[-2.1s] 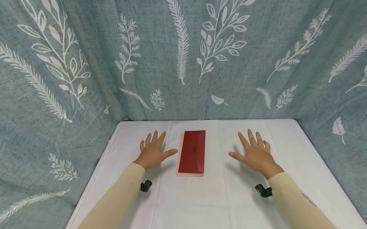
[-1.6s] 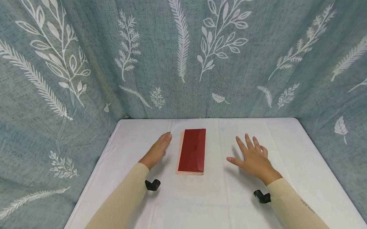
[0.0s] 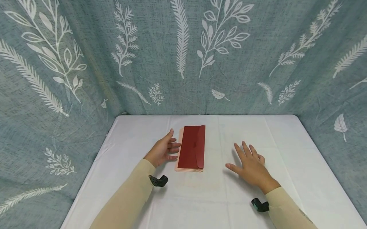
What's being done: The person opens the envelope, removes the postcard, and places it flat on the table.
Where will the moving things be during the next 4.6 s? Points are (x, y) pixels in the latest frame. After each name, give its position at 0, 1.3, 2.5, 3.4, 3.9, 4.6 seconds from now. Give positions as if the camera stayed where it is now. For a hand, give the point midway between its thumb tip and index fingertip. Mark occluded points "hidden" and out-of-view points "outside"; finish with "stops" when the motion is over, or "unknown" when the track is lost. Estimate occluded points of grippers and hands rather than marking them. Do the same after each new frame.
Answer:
red envelope: (192, 147) (196, 148) (205, 148) (210, 153) (216, 168) (217, 171)
left hand: (169, 134) (172, 135) (186, 142) (190, 144) (197, 157) (204, 165)

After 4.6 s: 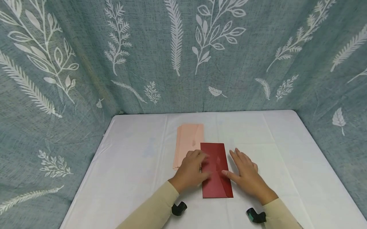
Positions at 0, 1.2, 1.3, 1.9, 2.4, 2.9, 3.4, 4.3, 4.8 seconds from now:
right hand: (217, 159) (210, 166) (210, 166) (212, 165) (214, 164) (217, 162) (221, 160) (224, 162) (224, 162)

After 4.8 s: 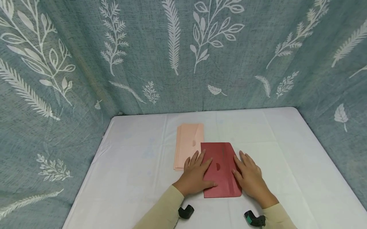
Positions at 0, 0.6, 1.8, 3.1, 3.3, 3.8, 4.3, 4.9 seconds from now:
left hand: (207, 169) (217, 167) (217, 163) (220, 168) stops
right hand: (225, 161) (226, 161) (227, 160) (224, 161) (223, 160) (218, 162) (215, 162) (215, 164)

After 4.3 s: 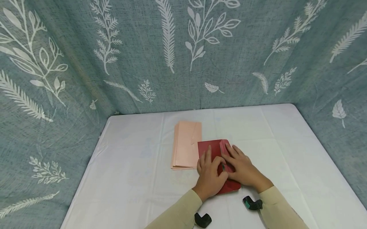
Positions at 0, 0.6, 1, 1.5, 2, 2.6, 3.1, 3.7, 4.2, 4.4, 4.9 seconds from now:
green postcard with white text: hidden (224, 166) (224, 164) (226, 162) (228, 161) (230, 162) (231, 161) (234, 160) (235, 160) (236, 160) (237, 158)
right hand: (213, 161) (213, 163) (214, 162) (217, 160) (221, 160) (225, 160) (228, 160) (232, 160) (233, 160) (235, 160) (243, 150)

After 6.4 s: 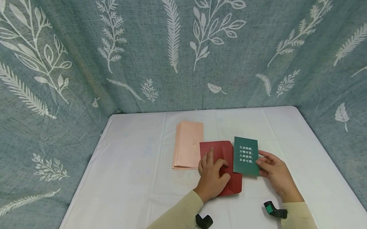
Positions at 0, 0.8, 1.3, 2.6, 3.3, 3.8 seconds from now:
green postcard with white text: (246, 156) (258, 154) (266, 154) (270, 157) stops
right hand: (248, 154) (259, 152) (269, 151) (225, 163) stops

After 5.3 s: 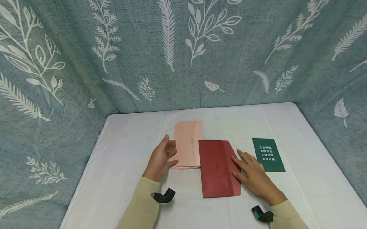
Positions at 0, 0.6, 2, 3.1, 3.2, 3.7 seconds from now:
pink envelope: (188, 144) (191, 144) (194, 144) (183, 137) (182, 137) (184, 137)
left hand: (165, 138) (166, 138) (179, 145) (164, 140) stops

